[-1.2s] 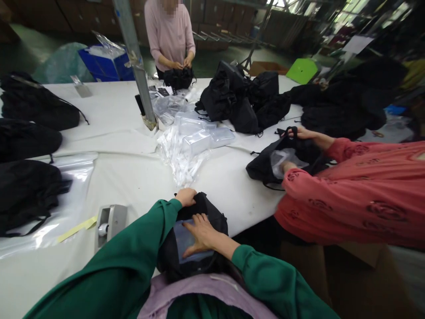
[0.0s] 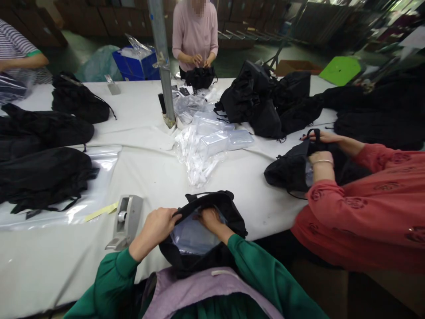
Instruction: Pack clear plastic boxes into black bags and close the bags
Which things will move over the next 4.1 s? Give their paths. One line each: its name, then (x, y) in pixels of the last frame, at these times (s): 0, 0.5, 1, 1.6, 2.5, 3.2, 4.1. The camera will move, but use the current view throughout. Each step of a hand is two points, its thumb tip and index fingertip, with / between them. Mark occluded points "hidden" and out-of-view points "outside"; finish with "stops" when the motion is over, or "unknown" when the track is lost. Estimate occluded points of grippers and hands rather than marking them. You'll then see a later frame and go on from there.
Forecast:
black drawstring bag: (201, 234) (205, 236) (194, 234) (197, 228) (195, 233) (194, 225) (189, 228)
left hand: (178, 214)/(175, 221) (195, 204)/(197, 201) (185, 204)/(182, 208) (200, 206)/(201, 206) (197, 233)/(192, 242) (199, 221)/(203, 224) (161, 205)/(164, 205)
right hand: (194, 218)/(198, 213) (199, 256)/(188, 227) (199, 239)/(187, 225) (205, 248)/(201, 250) (212, 241)/(203, 241) (205, 225)/(204, 228) (242, 221)/(243, 216)

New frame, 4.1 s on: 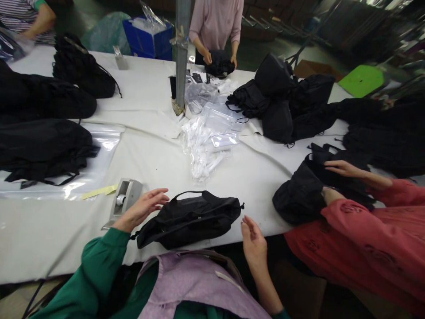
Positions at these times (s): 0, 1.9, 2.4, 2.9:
black drawstring bag: (189, 221) (233, 231) (216, 233) (207, 234)
left hand: (164, 195)/(166, 195) (169, 210)/(173, 221) unknown

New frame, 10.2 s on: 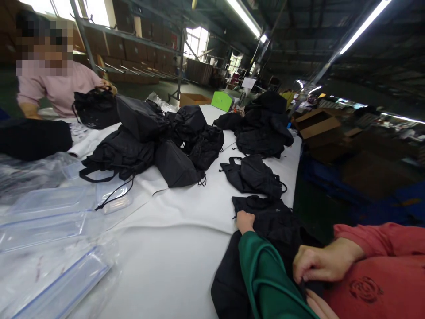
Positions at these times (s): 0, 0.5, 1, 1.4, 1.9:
black drawstring bag: hidden (240, 216) outside hidden hidden

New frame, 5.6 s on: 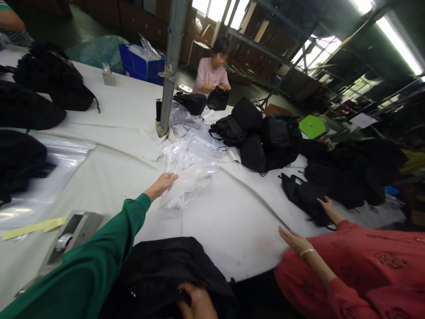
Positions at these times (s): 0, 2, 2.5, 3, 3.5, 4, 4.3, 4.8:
black drawstring bag: (169, 279) (173, 284) (187, 266) (202, 242) (175, 263) (170, 289) (156, 287) (175, 247)
clear plastic box: (207, 169) (207, 169) (207, 169) (210, 174) (191, 215) (183, 233) (205, 238) (195, 288)
thin clear plastic wrapper: (183, 184) (169, 288) hidden hidden hidden hidden hidden hidden
left hand: (179, 173)/(180, 178) (185, 290)/(180, 287) (199, 167)/(198, 167) (206, 164)/(205, 165) (156, 207)/(169, 212) (164, 255)/(150, 227) (173, 284)/(169, 237) (171, 226)/(172, 221)
right hand: (182, 302)/(174, 292) outside/(167, 314) (213, 274)/(205, 264) (247, 235)/(241, 221) (189, 261)/(180, 252) (204, 254)/(203, 239) (219, 240)/(210, 234) (207, 264)/(199, 273)

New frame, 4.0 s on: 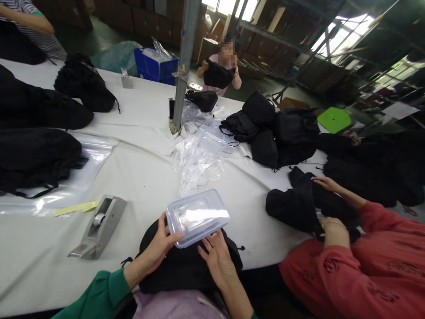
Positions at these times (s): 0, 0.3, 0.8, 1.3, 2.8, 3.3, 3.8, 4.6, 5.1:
black drawstring bag: (188, 261) (176, 258) (190, 230) (196, 234) hidden (197, 252) (201, 249) (193, 254) (202, 255)
clear plastic box: (198, 218) (217, 224) (210, 266) (190, 233) hidden (189, 252) (192, 255) (199, 263) (199, 263)
left hand: (182, 233)/(169, 211) (190, 258)/(185, 219) (187, 212)/(187, 209) (196, 220)/(194, 213) unknown
right hand: (217, 234)/(216, 224) (231, 224)/(222, 219) (220, 245)/(213, 252) (203, 214)/(198, 218) unknown

